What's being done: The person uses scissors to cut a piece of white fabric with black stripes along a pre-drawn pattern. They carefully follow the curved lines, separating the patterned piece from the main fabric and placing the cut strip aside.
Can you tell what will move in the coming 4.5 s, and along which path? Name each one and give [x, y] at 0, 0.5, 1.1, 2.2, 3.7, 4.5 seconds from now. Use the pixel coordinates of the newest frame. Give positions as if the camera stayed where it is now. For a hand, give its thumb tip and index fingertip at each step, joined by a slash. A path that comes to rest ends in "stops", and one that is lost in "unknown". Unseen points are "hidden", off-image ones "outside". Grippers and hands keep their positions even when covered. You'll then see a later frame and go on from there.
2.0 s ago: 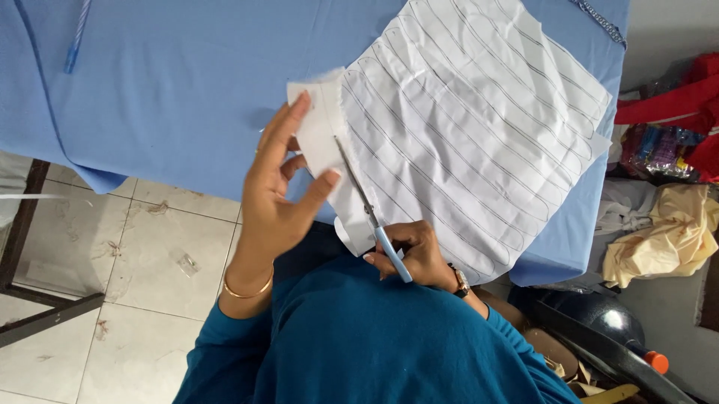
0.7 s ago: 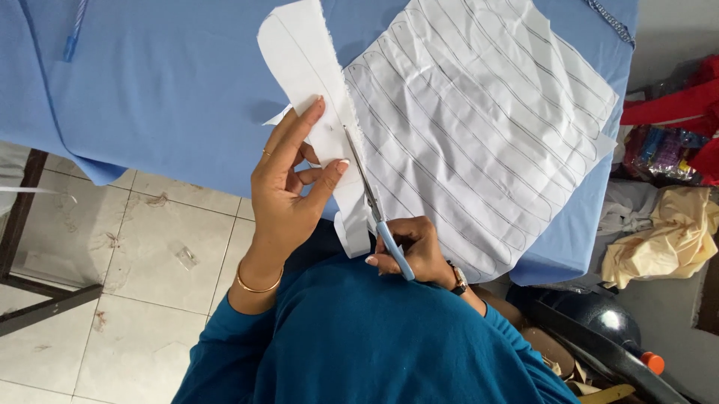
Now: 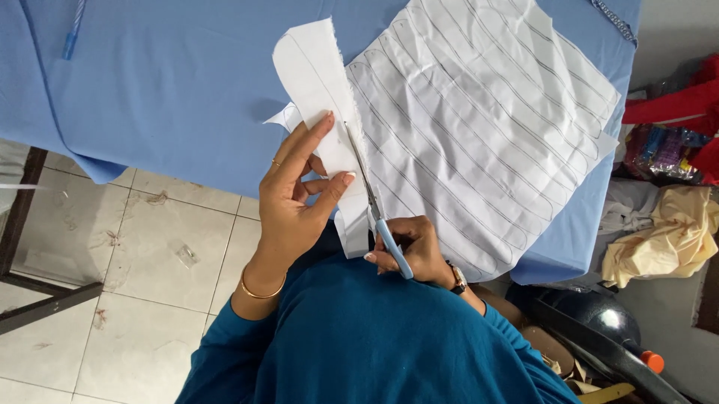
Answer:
curved white fabric strip: [330, 129] [323, 136] [331, 145] [339, 157] [337, 166] [338, 180]
left hand: [349, 176]/[327, 123] [335, 169]/[307, 111] [327, 157]/[299, 108] [337, 172]/[314, 122] [328, 172]/[313, 129] [335, 184]/[323, 141]

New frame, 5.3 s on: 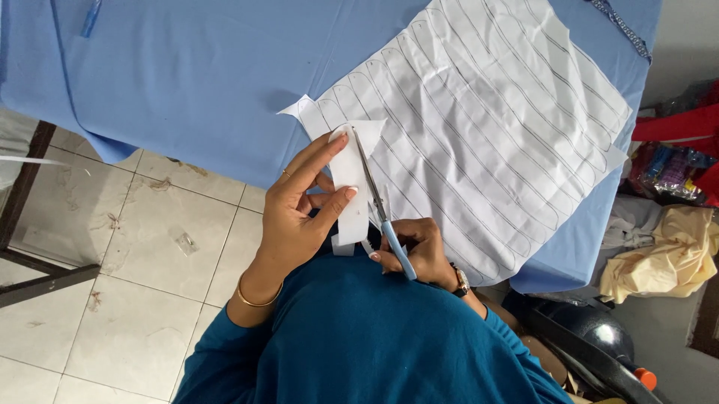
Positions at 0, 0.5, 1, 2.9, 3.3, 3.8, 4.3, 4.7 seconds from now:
blue-handled scissors: [379, 205] [379, 204] [378, 205] [325, 168] [318, 184] [347, 217] [578, 210] [631, 187]
large white fabric sheet with black lines: [488, 135] [488, 135] [488, 135] [488, 135] [488, 135] [488, 135] [510, 138] [513, 122]
curved white fabric strip: [349, 183] [350, 183] [348, 186] [207, 41] stops
thin frayed white fabric scrap: hidden hidden hidden hidden hidden [298, 227] [381, 243] [381, 243]
left hand: [351, 190]/[342, 142] [352, 194]/[343, 144] [350, 198]/[343, 149] outside [189, 61]/[167, 27] [328, 162]/[315, 162] [351, 129]/[313, 100] [343, 109]/[305, 84]
right hand: [370, 255]/[384, 256] [370, 256]/[385, 258] [370, 253]/[385, 258] [327, 207]/[349, 191] [334, 218]/[334, 205] [342, 258]/[344, 241] [522, 224]/[535, 229] [570, 203]/[589, 224]

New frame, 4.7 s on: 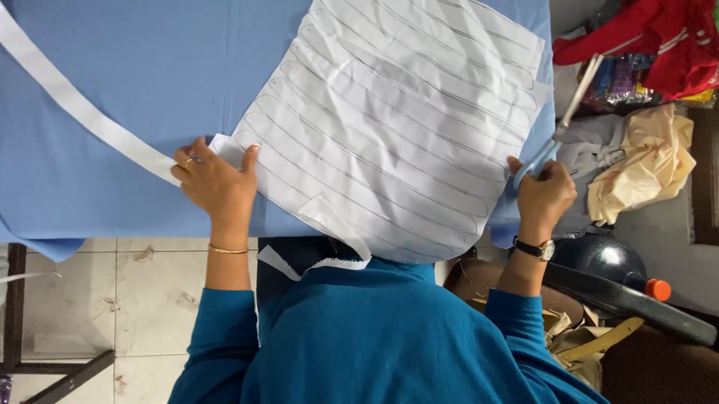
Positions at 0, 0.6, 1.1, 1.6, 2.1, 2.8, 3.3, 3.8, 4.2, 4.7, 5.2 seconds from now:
blue-handled scissors: [561, 128] [557, 92] [473, 99] [483, 98] [499, 92] [424, 224] [398, 256] [407, 242] [417, 231] [432, 231] [435, 228]
large white fabric sheet with black lines: [395, 126] [373, 100] [351, 77] [347, 90] [351, 99] [355, 125] [372, 137] [398, 132] stops
thin frayed white fabric scrap: [346, 258] [346, 258] [346, 258] [258, 294] hidden hidden hidden hidden hidden hidden hidden
left hand: [255, 153]/[206, 145] [207, 23]/[194, 4] [269, 164]/[238, 142] [236, 324]/[236, 323] [307, 215]/[279, 219] [315, 189]/[311, 177] [332, 176]/[342, 159] [367, 152]/[357, 117] [400, 161]/[402, 140] [431, 175]/[430, 154] [442, 184]/[436, 150]
right hand: [511, 162]/[535, 176] [486, 130]/[505, 128] [424, 137]/[437, 137] [429, 137]/[441, 137] [435, 134]/[447, 134] [418, 271]/[418, 252] [400, 309]/[400, 292] [382, 301]/[393, 278] [386, 283]/[394, 270] [399, 289]/[408, 271] [404, 282]/[410, 271]

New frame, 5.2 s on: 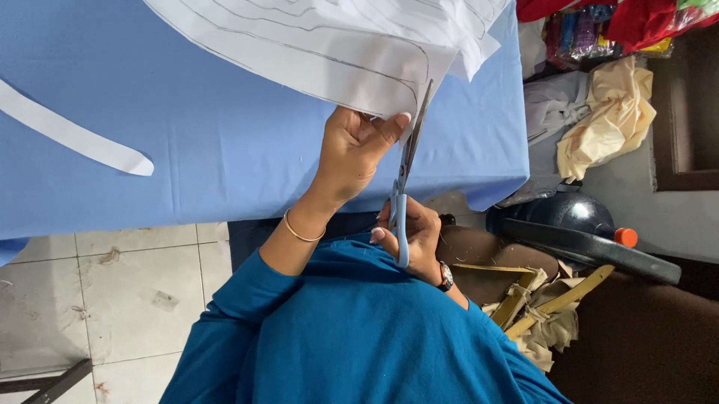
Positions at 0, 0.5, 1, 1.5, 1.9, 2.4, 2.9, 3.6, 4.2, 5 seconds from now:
blue-handled scissors: [403, 173] [401, 175] [399, 178] [401, 183] [400, 189] [401, 194] [400, 198] [399, 206] [397, 213] [379, 227]
large white fabric sheet with black lines: [354, 43] [354, 45] [352, 47] [350, 52] [349, 55] [348, 59] [345, 59] [340, 64] [340, 70] [334, 97]
left hand: [405, 117]/[396, 80] [402, 120]/[394, 80] [399, 124]/[391, 85] [397, 129]/[388, 90] [389, 140]/[381, 102] [386, 145]/[379, 106] [380, 150]/[375, 109] [361, 165]/[360, 127] [348, 178]/[347, 146] [320, 190]/[321, 172]
right hand: [374, 231]/[381, 221] [372, 226]/[377, 226] [373, 227]/[378, 230] [378, 233]/[384, 237] [379, 239]/[386, 243] [383, 244]/[391, 247] [386, 247]/[395, 251] [395, 255]/[405, 260] [400, 257]/[411, 262] [390, 268]/[403, 272]

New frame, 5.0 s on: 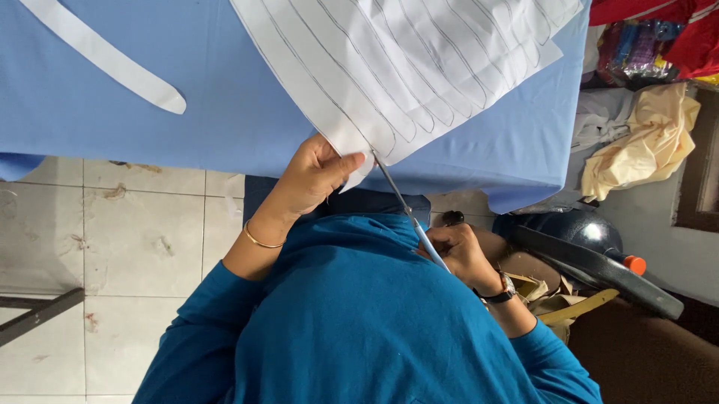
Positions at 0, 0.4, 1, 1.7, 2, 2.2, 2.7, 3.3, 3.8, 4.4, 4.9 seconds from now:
blue-handled scissors: [408, 210] [403, 215] [397, 215] [394, 210] [390, 211] [390, 209] [383, 203] [373, 195] [369, 196] [365, 188] [363, 186]
large white fabric sheet with black lines: [399, 62] [396, 71] [394, 73] [389, 73] [388, 73] [392, 73] [388, 70] [387, 67] [381, 65] [382, 63] [381, 56]
left hand: [363, 160]/[367, 141] [362, 169]/[360, 151] [353, 177]/[354, 158] [355, 179]/[358, 152] [336, 161]/[337, 139] [331, 160]/[331, 138] [327, 165]/[327, 139] [326, 169]/[326, 139] [324, 157]/[320, 123] [316, 146]/[304, 102] [321, 148]/[306, 103]
right hand: [412, 253]/[424, 260] [405, 264]/[417, 262] [401, 264]/[417, 267] [400, 260]/[411, 258] [396, 259]/[409, 258] [395, 258]/[405, 255] [390, 250]/[402, 250] [377, 242]/[390, 246] [374, 244]/[388, 249] [367, 239]/[381, 245] [362, 232]/[375, 241]

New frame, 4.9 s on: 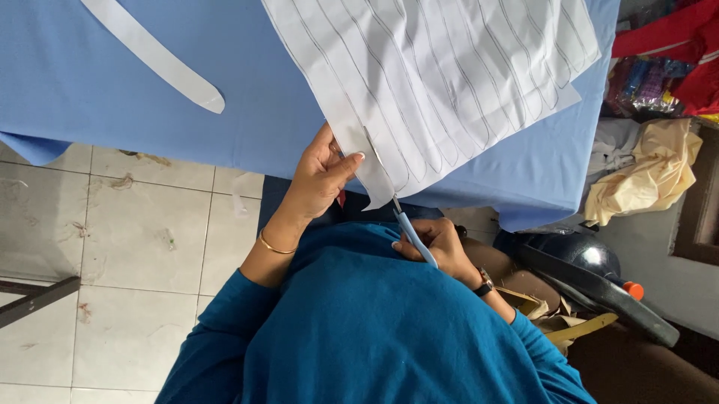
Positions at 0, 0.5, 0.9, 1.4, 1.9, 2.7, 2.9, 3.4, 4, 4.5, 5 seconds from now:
blue-handled scissors: [394, 198] [394, 196] [391, 194] [388, 193] [384, 184] [380, 181] [376, 179] [393, 144] [418, 151] [415, 157] [413, 165]
large white fabric sheet with black lines: [425, 75] [425, 76] [423, 76] [423, 76] [424, 77] [424, 75] [425, 79] [420, 80] [423, 89] [413, 91] [414, 91]
left hand: [357, 157]/[346, 113] [361, 161]/[349, 113] [358, 162]/[346, 114] [358, 165]/[345, 120] [338, 136]/[339, 110] [338, 140]/[341, 121] [325, 119]/[334, 106] [314, 85]/[322, 80] [369, 95]/[365, 72] [356, 102]/[353, 78] [350, 113]/[341, 82]
right hand: [391, 242]/[402, 252] [388, 237]/[399, 246] [386, 235]/[397, 243] [384, 234]/[396, 243] [381, 230]/[392, 240] [375, 225]/[386, 236] [372, 223]/[385, 233] [404, 201]/[431, 202] [451, 211]/[450, 213] [448, 205]/[444, 216] [435, 221]/[450, 227]

